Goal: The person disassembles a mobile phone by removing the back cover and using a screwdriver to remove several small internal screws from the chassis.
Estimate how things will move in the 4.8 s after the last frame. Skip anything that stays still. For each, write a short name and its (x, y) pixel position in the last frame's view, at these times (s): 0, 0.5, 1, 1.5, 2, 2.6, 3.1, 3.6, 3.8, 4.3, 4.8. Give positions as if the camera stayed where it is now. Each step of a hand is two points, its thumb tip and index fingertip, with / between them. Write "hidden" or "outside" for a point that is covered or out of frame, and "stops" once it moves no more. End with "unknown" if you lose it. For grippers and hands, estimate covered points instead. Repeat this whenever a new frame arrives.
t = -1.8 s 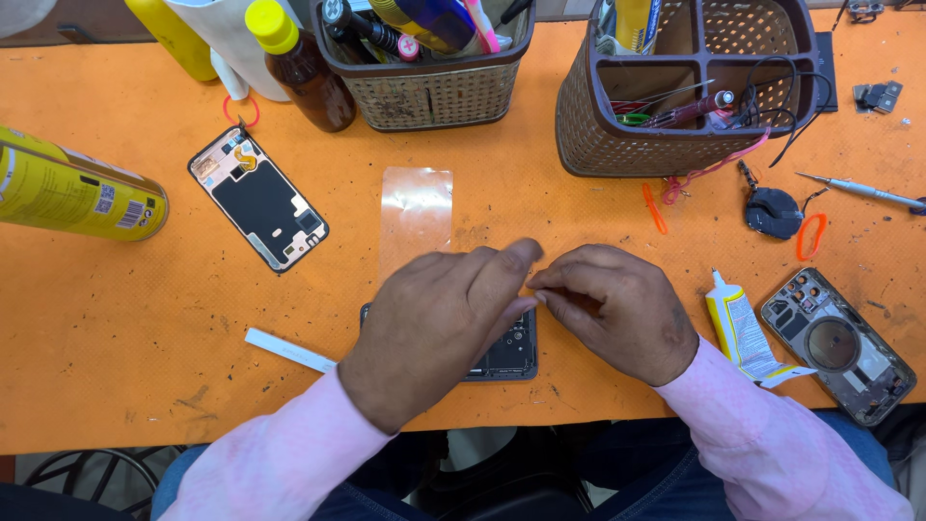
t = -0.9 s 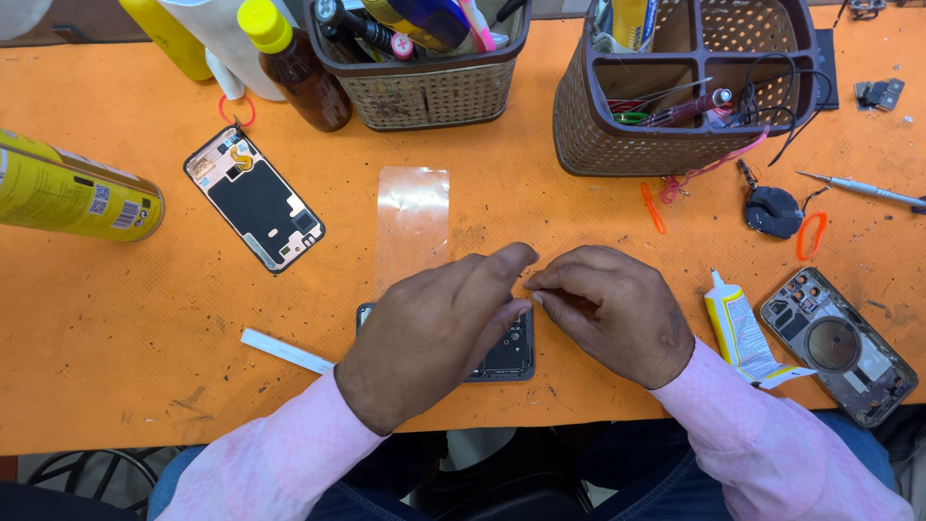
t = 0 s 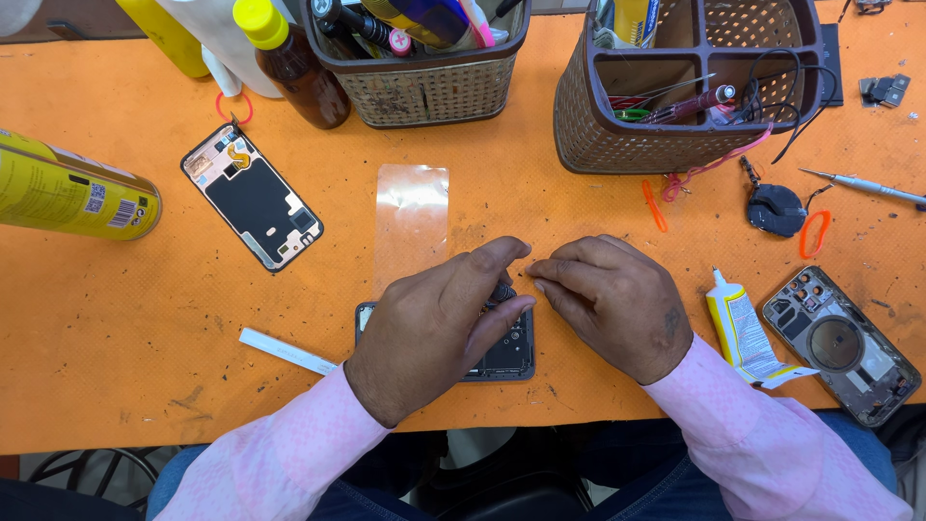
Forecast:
small dark precision screwdriver with ribbed grip: (499, 288) (508, 295) (523, 294) (539, 294) (554, 293) (546, 302) (546, 297) (540, 305) (524, 287) (522, 292) (513, 286)
left hand: (529, 310)/(517, 245) (532, 315)/(526, 249) (528, 330)/(551, 292) (560, 310)/(562, 277) (573, 312)/(565, 268) (544, 318)/(551, 272) (552, 314)/(556, 263) (541, 318)/(551, 266) (540, 304)/(528, 256) (539, 307)/(528, 255) (540, 305)/(519, 256)
right hand: (539, 286)/(537, 270) (550, 288)/(546, 270) (553, 311)/(549, 289) (552, 313)/(551, 287) (564, 312)/(561, 294) (556, 314)/(558, 297) (556, 314)/(559, 295) (547, 316)/(543, 292) (545, 317)/(541, 293) (537, 315)/(542, 290) (541, 298)/(545, 282)

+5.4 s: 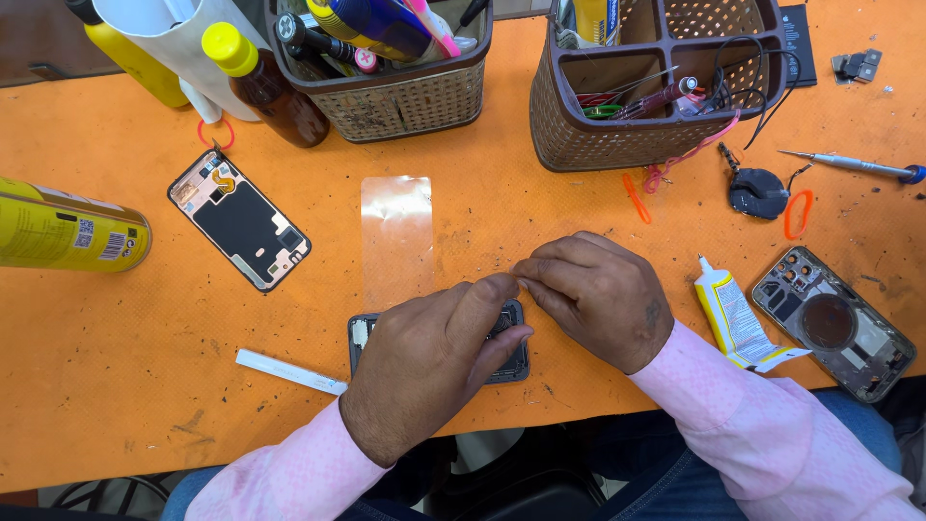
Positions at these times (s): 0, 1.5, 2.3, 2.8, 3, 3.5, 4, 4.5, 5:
small dark precision screwdriver with ribbed grip: hidden hidden hidden (503, 317) (495, 310) (458, 313) (439, 307) (436, 310) (424, 306)
left hand: (525, 338)/(503, 286) (515, 348)/(536, 305) (529, 350)/(532, 299) (526, 340)/(508, 287) (520, 330)/(498, 279) (491, 328)/(461, 279) (472, 319)/(441, 272) (468, 318)/(436, 271) (462, 316)/(427, 265)
right hand: (528, 285)/(521, 270) (536, 331)/(537, 293) (536, 331)/(533, 293) (531, 337)/(524, 303) (524, 330)/(526, 312) (522, 281)/(525, 267) (506, 345)/(496, 332) (501, 348)/(487, 328) (506, 352)/(496, 320)

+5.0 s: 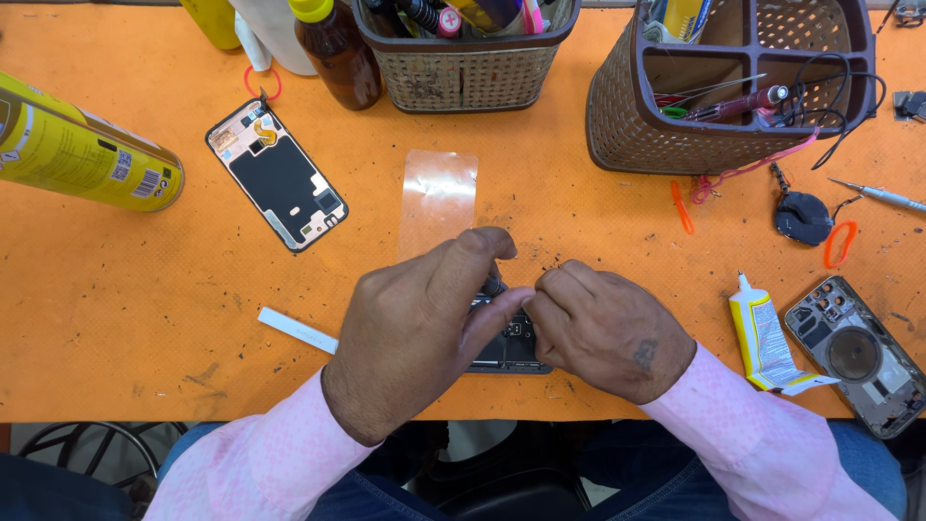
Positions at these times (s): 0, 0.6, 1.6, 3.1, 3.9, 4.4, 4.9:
small dark precision screwdriver with ribbed grip: (491, 284) (515, 307) hidden hidden hidden hidden hidden
left hand: (527, 299)/(502, 242) (544, 324)/(525, 267) (539, 343)/(564, 296) (563, 334)/(565, 295) (553, 345)/(565, 306) (554, 338)/(558, 291) (555, 340)/(552, 286)
right hand: (543, 343)/(540, 310) (589, 326)/(583, 303) (627, 309)/(631, 296) (558, 384)/(596, 333) (562, 387)/(577, 315) (559, 359)/(572, 312) (564, 376)/(571, 316)

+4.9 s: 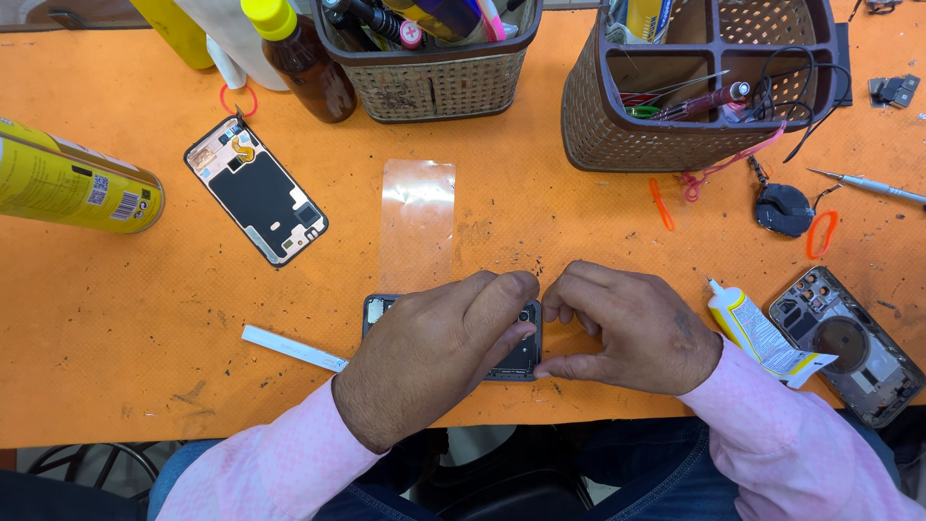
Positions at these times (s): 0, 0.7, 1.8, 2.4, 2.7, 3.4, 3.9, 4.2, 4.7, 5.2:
small dark precision screwdriver with ribbed grip: hidden hidden hidden (499, 304) (474, 295) (451, 295) hidden hidden hidden hidden
left hand: (531, 341)/(524, 288) (532, 348)/(536, 309) (533, 338)/(527, 286) (516, 324)/(500, 273) (501, 314)/(481, 261) (485, 310)/(459, 252) (502, 350)/(491, 301) (500, 347)/(495, 301) (508, 356)/(495, 334) (496, 368)/(511, 326)
right hand: (547, 376)/(551, 316) (548, 386)/(556, 316) (541, 380)/(546, 314) (527, 346)/(533, 335) (523, 345)/(517, 326) (521, 335)/(518, 318) (547, 338)/(543, 325) (529, 377)/(531, 352) (516, 376)/(523, 364) (525, 377)/(522, 366)

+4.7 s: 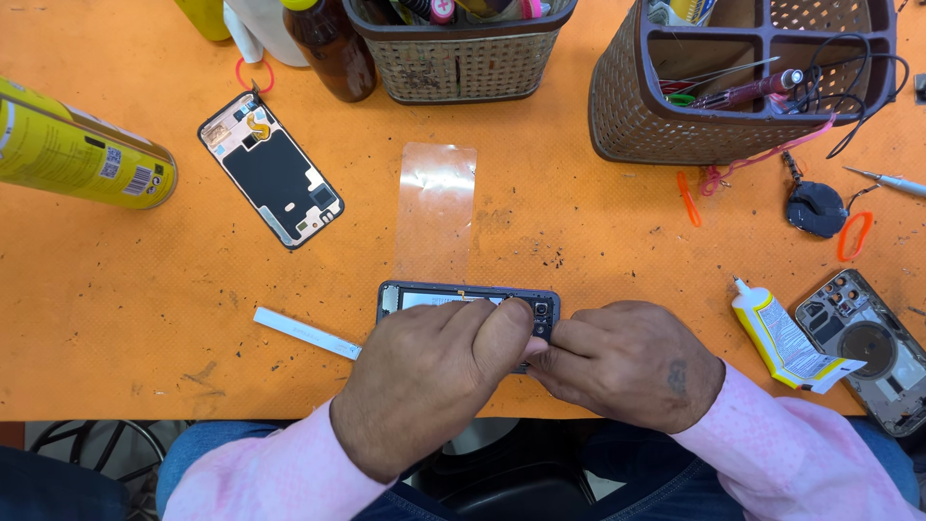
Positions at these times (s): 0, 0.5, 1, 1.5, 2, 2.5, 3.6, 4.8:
tiny phone screw: hidden hidden hidden hidden hidden (534, 317) (563, 266) hidden
left hand: (531, 354)/(517, 330) (518, 366)/(537, 323) (517, 354)/(527, 313) (520, 354)/(535, 310) (516, 353)/(527, 301) (529, 340)/(511, 293) (554, 368)/(555, 316) (557, 379)/(592, 344)
right hand: (534, 373)/(542, 361) (543, 374)/(541, 363) (544, 375)/(533, 361) (550, 377)/(537, 364) (546, 366)/(544, 337) (545, 325)/(552, 308) (582, 288)/(576, 269) (576, 358)/(579, 325)

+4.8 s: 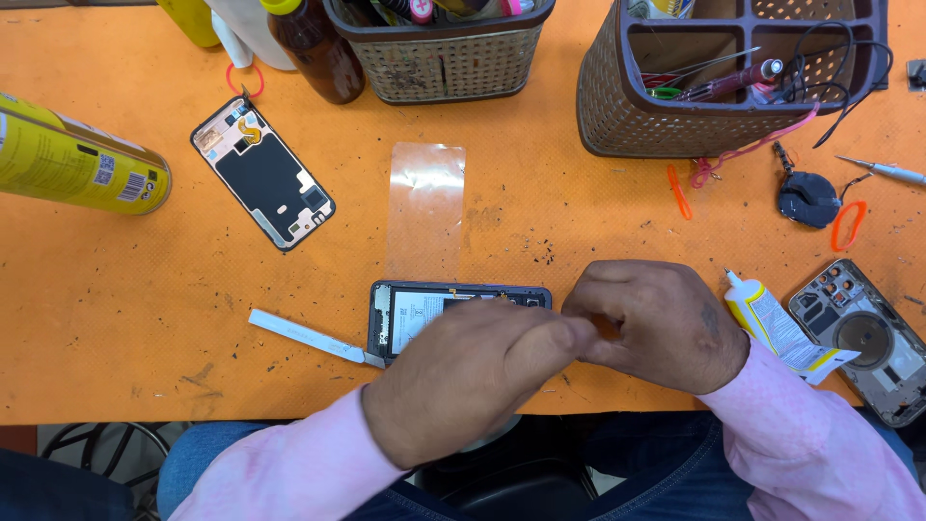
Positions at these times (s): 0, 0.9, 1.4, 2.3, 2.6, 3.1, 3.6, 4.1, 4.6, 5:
left hand: (545, 371)/(579, 336) (544, 364)/(566, 326) (549, 356)/(556, 311) (516, 318)/(487, 272) (507, 310)/(474, 264) (520, 328)/(492, 278) (562, 367)/(552, 317) (578, 396)/(577, 375) (564, 403)/(588, 376) (570, 374)/(579, 349)
right hand: (569, 351)/(570, 319) (559, 356)/(567, 326) (558, 357)/(560, 327) (544, 367)/(541, 342) (538, 353)/(534, 327) (565, 275)/(571, 262) (566, 271)/(567, 249) (584, 319)/(588, 288) (583, 354)/(569, 323) (573, 357)/(569, 327)

